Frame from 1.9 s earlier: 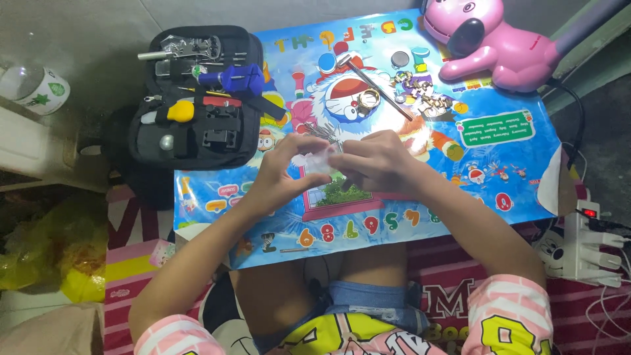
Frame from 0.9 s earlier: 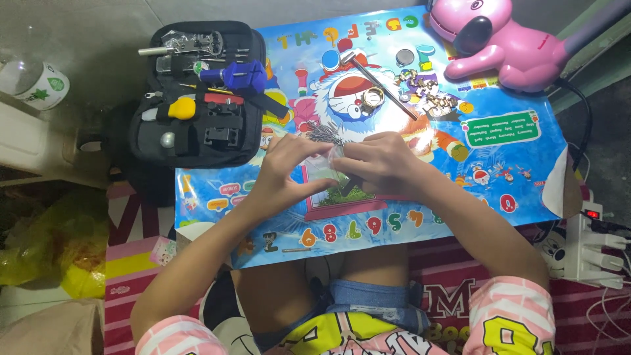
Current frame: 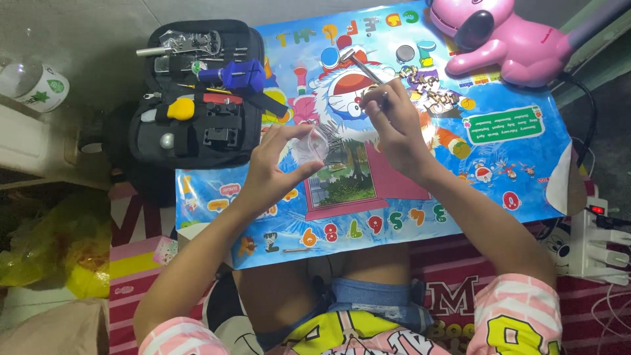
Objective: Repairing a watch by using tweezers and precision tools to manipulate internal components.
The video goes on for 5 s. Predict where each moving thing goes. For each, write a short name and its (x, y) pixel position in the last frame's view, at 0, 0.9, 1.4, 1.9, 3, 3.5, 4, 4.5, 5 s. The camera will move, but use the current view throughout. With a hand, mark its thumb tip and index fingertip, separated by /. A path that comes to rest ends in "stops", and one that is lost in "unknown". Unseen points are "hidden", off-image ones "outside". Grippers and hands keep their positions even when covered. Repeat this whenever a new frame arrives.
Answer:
small clear plastic bag: (307, 147) (300, 145) (297, 140) (302, 142) (308, 148) (311, 156) (315, 163) (321, 168) (316, 165)
metal tweezers: (384, 103) (390, 96) (389, 102) (370, 121) (386, 112) (368, 134) (352, 146) (353, 147) (373, 138)
left hand: (323, 165)/(313, 127) (318, 159)/(306, 123) (313, 151)/(301, 122) (319, 153)/(307, 125) (325, 159)/(313, 131) (331, 168)/(321, 136) (331, 170)/(328, 142) (335, 175)/(327, 144) (329, 171)/(319, 141)
right hand: (373, 101)/(360, 108) (377, 89)/(373, 86) (377, 97)/(392, 112) (358, 123)/(371, 133) (367, 113)/(372, 133) (348, 137)/(355, 156) (332, 149)/(342, 163) (331, 152)/(337, 164) (362, 138)/(355, 155)

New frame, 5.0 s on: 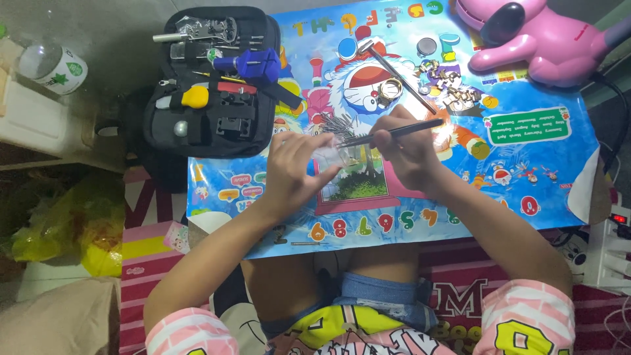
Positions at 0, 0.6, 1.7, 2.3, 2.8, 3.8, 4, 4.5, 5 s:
small clear plastic bag: (328, 158) (311, 134) (321, 142) (334, 164) (332, 158) (323, 149) (326, 146) (328, 152) (348, 188)
metal tweezers: (390, 133) (380, 131) (398, 126) (373, 154) (391, 153) (394, 139) (395, 143) (400, 152) (403, 147)
left hand: (342, 164)/(334, 133) (332, 145)/(314, 115) (337, 157)/(325, 123) (354, 173)/(350, 141) (349, 167)/(345, 136) (336, 152)/(338, 131) (334, 150)/(327, 126) (335, 158)/(336, 144) (336, 170)/(354, 157)
right hand: (379, 133)/(370, 150) (362, 128)/(382, 141) (378, 121)/(394, 148) (351, 146)/(371, 174) (362, 143)/(387, 163) (373, 137)/(390, 153) (373, 135)/(395, 154) (380, 157)/(383, 159) (383, 153)/(383, 165)

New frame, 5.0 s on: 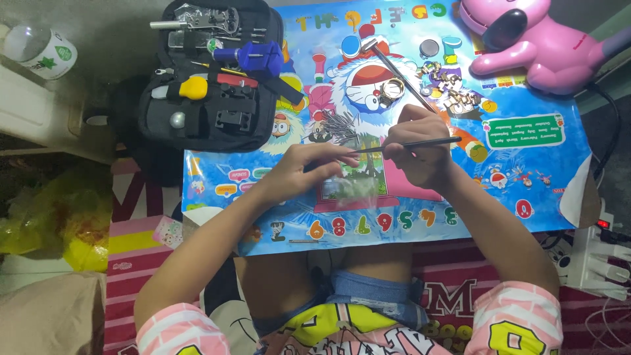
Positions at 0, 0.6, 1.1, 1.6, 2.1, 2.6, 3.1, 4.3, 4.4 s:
small clear plastic bag: (350, 185) (356, 187) (358, 190) (356, 197) (357, 196) (357, 196) (357, 194) (327, 144) (331, 146)
metal tweezers: (408, 145) (414, 141) (412, 138) (410, 140) (408, 140) (405, 140) (402, 140) (389, 143) (389, 142)
left hand: (339, 167)/(356, 154) (363, 216)/(370, 166) (368, 215)/(373, 178) (358, 218)/(368, 185) (361, 221)/(369, 182) (359, 215)/(366, 182) (360, 212)/(369, 180) (331, 155)/(338, 124) (326, 147)/(337, 124)
right hand: (389, 151)/(386, 163) (398, 140)/(401, 157) (396, 134)/(400, 152) (393, 135)/(399, 153) (388, 137)/(396, 151) (383, 138)/(393, 150) (380, 136)/(394, 151) (365, 147)/(373, 149) (367, 147)/(373, 147)

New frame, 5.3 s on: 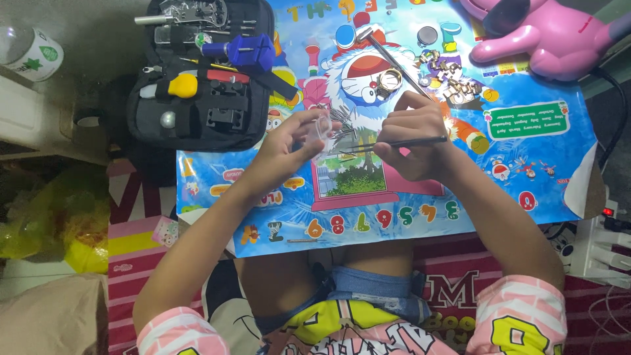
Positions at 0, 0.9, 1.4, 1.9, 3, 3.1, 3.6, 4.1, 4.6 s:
small clear plastic bag: (317, 134) (331, 159) (335, 163) (335, 168) (334, 167) (335, 166) (330, 159) (319, 142) (317, 139)
metal tweezers: (394, 144) (370, 175) (367, 176) (371, 174) (360, 185) (361, 185) (367, 184) (389, 132) (372, 150)
left hand: (328, 144)/(330, 111) (342, 170)/(346, 134) (344, 178)/(351, 143) (345, 183)/(354, 148) (345, 184)/(350, 144) (345, 185)/(350, 145) (342, 174)/(345, 142) (327, 154)/(330, 124) (326, 150)/(327, 122)
right hand: (371, 143)/(387, 151) (356, 163)/(342, 147) (361, 171)/(347, 170) (365, 172)/(351, 184) (356, 169)/(350, 176) (356, 169)/(352, 176) (355, 161)/(339, 161) (370, 135)/(361, 136) (352, 149)/(349, 145)

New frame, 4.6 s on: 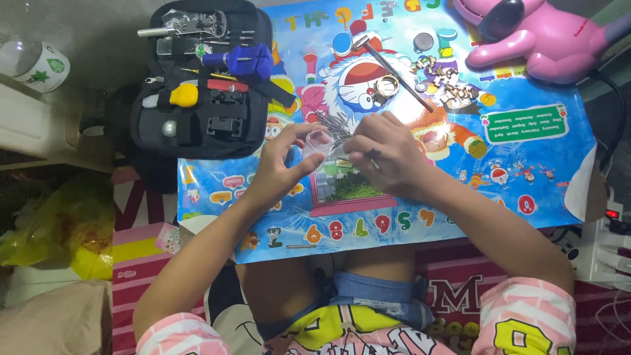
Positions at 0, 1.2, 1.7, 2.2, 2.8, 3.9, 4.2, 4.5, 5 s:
small clear plastic bag: (315, 146) (310, 144) (310, 143) (310, 144) (319, 155) (327, 168) (312, 141) stops
metal tweezers: (369, 156) (379, 125) (370, 138) (369, 134) (408, 123) (381, 150) (384, 147) (368, 149) (364, 147)
left hand: (324, 157)/(326, 129) (317, 151)/(320, 124) (315, 151)/(320, 125) (313, 150)/(320, 125) (328, 163)/(331, 140) (345, 181)/(345, 149) (326, 151)/(320, 124) stops
right hand: (349, 156)/(347, 151) (361, 123)/(381, 138) (355, 130)/(377, 144) (353, 128)/(373, 142) (387, 117)/(396, 147) (356, 142)/(374, 167) (360, 144)/(384, 158) (349, 144)/(376, 157) (349, 140)/(373, 158)

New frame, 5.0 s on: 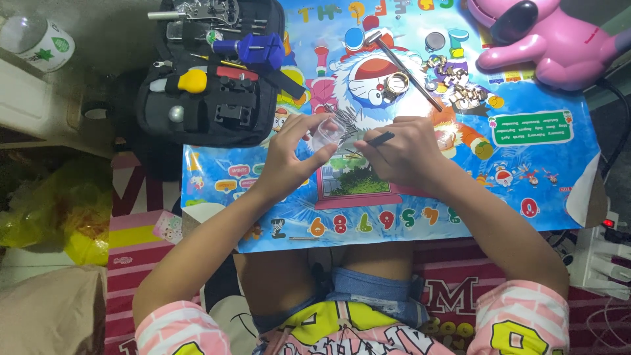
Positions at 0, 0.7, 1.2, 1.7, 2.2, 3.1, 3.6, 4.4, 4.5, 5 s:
small clear plastic bag: (326, 134) (329, 142) (339, 153) (347, 121) (324, 111) (313, 102) (305, 99) (301, 104) (302, 103) (333, 129)
metal tweezers: (374, 142) (420, 127) (390, 147) (422, 156) (365, 164) (374, 169) (367, 192) (363, 195) (367, 195) (418, 148)
left hand: (338, 146)/(335, 117) (346, 152)/(342, 121) (361, 163)/(360, 128) (369, 134)/(363, 96) (326, 116)/(325, 80) (292, 98)/(321, 74) (282, 94)/(309, 72) (286, 94)/(315, 74) (287, 93)/(317, 71) (348, 153)/(351, 108)
right hand: (359, 135)/(382, 154) (401, 120)/(395, 142) (353, 139)/(375, 152) (399, 148)/(405, 149) (339, 166)/(358, 169) (338, 181)/(347, 173) (333, 191)/(340, 180) (331, 193)/(337, 179) (334, 191)/(339, 179) (397, 144)/(382, 139)

